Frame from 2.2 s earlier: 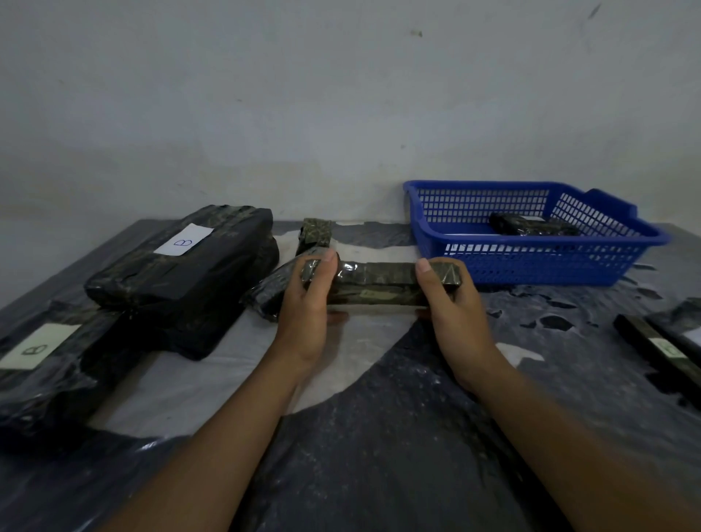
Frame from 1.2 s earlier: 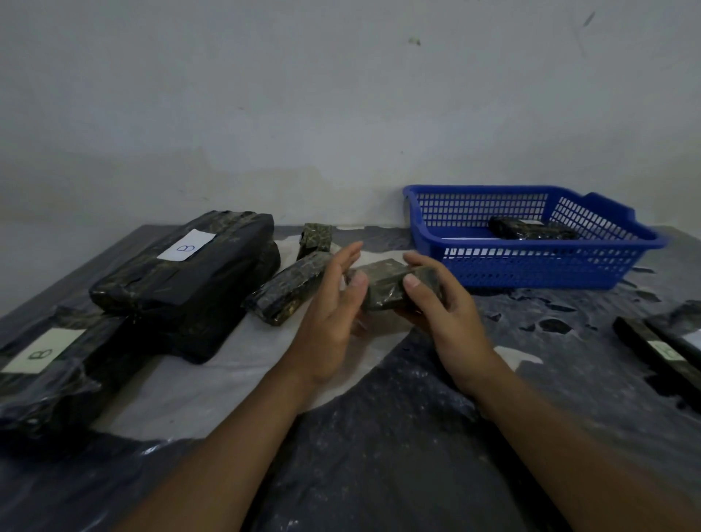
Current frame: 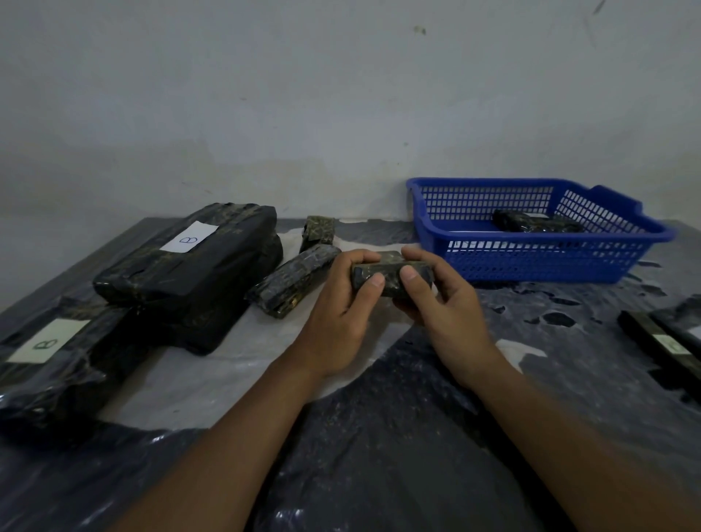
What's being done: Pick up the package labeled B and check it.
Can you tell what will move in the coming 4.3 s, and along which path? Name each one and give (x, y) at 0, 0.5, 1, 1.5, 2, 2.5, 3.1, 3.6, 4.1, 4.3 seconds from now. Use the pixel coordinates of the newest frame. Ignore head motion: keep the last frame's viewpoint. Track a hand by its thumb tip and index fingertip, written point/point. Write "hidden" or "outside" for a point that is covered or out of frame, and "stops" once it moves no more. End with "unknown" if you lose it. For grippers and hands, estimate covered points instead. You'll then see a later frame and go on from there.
olive wrapped brick package with yellowish B label: (391, 274) (392, 277) (387, 278) (351, 250) (393, 264) (389, 270) (386, 274) (389, 275) (395, 268) (399, 252)
left hand: (378, 276)/(382, 261) (374, 271)/(379, 260) (353, 263)/(377, 262) (286, 254)/(318, 254) (332, 250)/(340, 237) (390, 283)/(369, 242) (374, 275)/(376, 255) (373, 275)/(376, 260) (376, 264)/(363, 229) (365, 266)/(335, 237)
right hand: (405, 276)/(399, 254) (393, 284)/(400, 257) (409, 272)/(398, 256) (460, 247)/(405, 260) (435, 253)/(431, 248) (423, 264)/(410, 257) (402, 276)/(397, 265) (390, 287)/(397, 267) (400, 292)/(405, 256) (427, 270)/(427, 257)

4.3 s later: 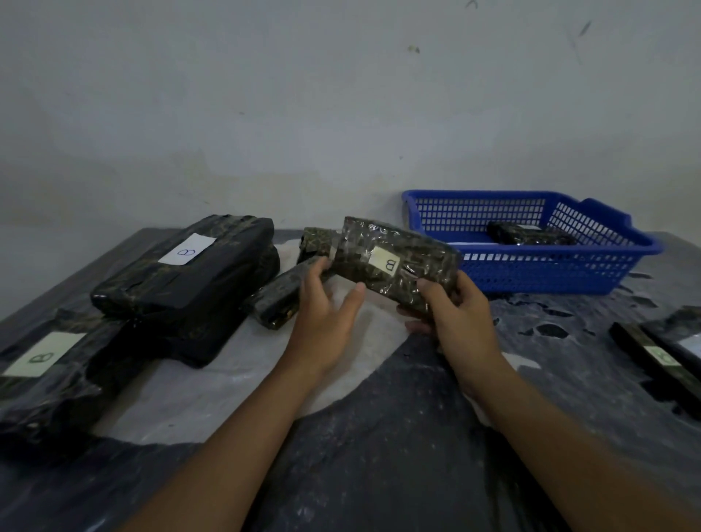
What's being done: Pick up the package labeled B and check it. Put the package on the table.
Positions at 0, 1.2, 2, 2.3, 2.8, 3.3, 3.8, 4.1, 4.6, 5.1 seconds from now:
olive wrapped brick package with yellowish B label: (394, 264) (542, 340) (685, 379) (644, 366) stops
slim dark wrapped package with white B label: (282, 293) (282, 293) (282, 293) (282, 293) (300, 269) (350, 257) (385, 281) (372, 291) (375, 296) (376, 299)
left hand: (361, 278)/(331, 250) (392, 337)/(385, 302) (395, 335)/(405, 336) (364, 318)/(372, 298) (290, 294)/(275, 265) (320, 270)/(325, 251) (327, 270)/(348, 275) (329, 279)/(343, 274) (332, 282)/(348, 279) (337, 281)/(349, 284)
right hand: (422, 282)/(422, 269) (543, 380)/(599, 339) (639, 398)/outside (412, 351)/(409, 337) (391, 309)/(388, 318) (422, 274)/(410, 278) (418, 284)/(424, 261) (409, 294)/(412, 269) (415, 285)/(407, 277) (412, 288)/(407, 286)

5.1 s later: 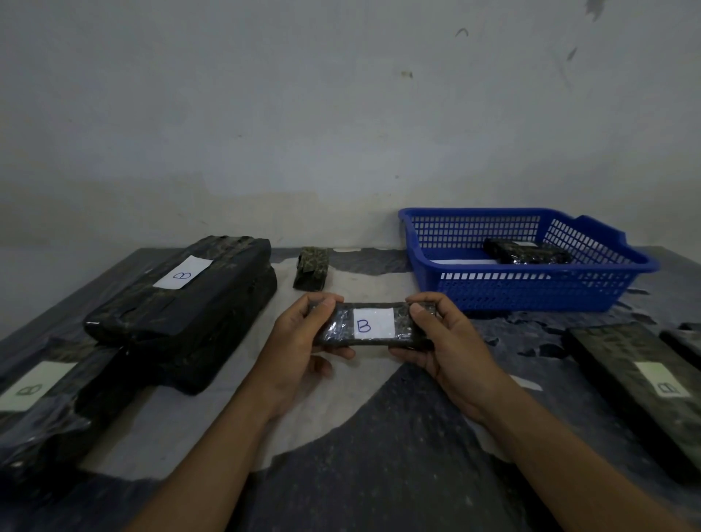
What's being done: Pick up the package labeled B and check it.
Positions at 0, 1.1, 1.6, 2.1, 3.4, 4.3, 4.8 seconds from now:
left hand: (334, 304)/(346, 306) (364, 330)/(349, 320) (359, 328)/(351, 309) (338, 311)/(337, 290) (347, 311)/(346, 310) (357, 312)/(360, 310) (349, 320)/(331, 282)
right hand: (410, 309)/(405, 307) (377, 331)/(405, 316) (378, 332)/(406, 313) (398, 320)/(401, 292) (403, 308)/(401, 309) (381, 318)/(418, 310) (417, 301)/(409, 292)

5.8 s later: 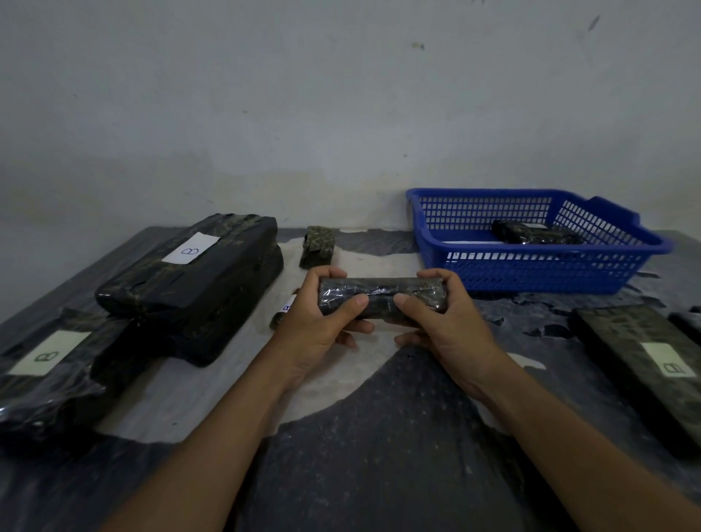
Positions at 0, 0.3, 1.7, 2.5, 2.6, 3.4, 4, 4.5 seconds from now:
slim dark wrapped package with white B label: (382, 297) (385, 298) (383, 297) (381, 298) (381, 300) (384, 303) (371, 287) (382, 299)
left hand: (363, 298)/(348, 276) (367, 301)/(351, 277) (368, 301)/(357, 283) (359, 292)/(353, 287) (359, 292)/(352, 290) (379, 295)/(361, 291) (345, 275)/(342, 277) (379, 295)/(384, 270)
right hand: (396, 298)/(413, 276) (387, 300)/(417, 280) (411, 277)/(411, 283) (406, 286)/(412, 289) (402, 288)/(413, 294) (384, 295)/(414, 292) (429, 269)/(393, 279) (400, 285)/(382, 278)

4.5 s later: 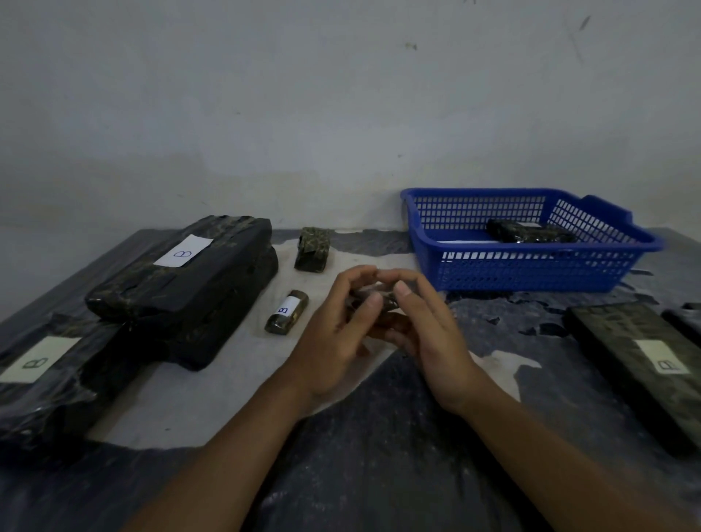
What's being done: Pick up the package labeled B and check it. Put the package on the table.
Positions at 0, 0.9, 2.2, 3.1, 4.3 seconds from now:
slim dark wrapped package with white B label: (377, 299) (379, 295) (397, 288) (374, 295) (410, 310)
left hand: (374, 295)/(379, 270) (372, 291)/(382, 279) (362, 280)/(378, 264) (371, 287)/(379, 281) (389, 321)/(381, 292)
right hand: (396, 286)/(377, 279) (385, 297)/(369, 280) (380, 311)/(390, 264) (388, 294)/(373, 273) (402, 352)/(422, 327)

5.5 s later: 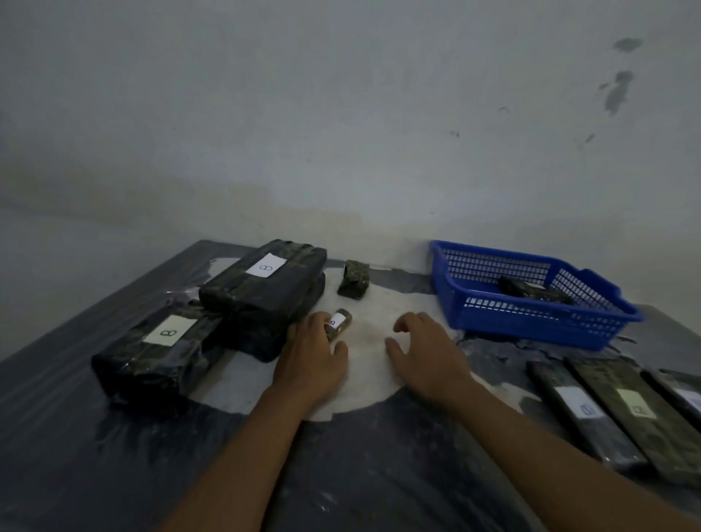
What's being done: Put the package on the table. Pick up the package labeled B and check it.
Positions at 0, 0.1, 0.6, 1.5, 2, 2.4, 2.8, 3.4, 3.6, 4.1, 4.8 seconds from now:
small camouflage block package with white B label: (355, 279) (355, 279) (357, 274) (413, 314) (405, 315) (404, 320) (404, 321) (401, 319) stops
left hand: (342, 341)/(334, 315) (344, 343)/(319, 308) (345, 336)/(313, 297) (416, 307)/(401, 279) (396, 296)/(402, 301) (394, 306)/(403, 309) (397, 312)/(406, 309) (394, 318)/(405, 301) (397, 319)/(404, 301) (393, 322)/(401, 302) (396, 312)/(402, 300)
right hand: (384, 338)/(392, 327) (361, 319)/(375, 309) (345, 274)/(365, 283) (421, 308)/(414, 294) (415, 307)/(404, 302) (413, 311)/(403, 307) (405, 313)/(402, 308) (403, 324)/(399, 306) (405, 320)/(399, 305) (403, 322)/(400, 306) (409, 316)/(399, 302)

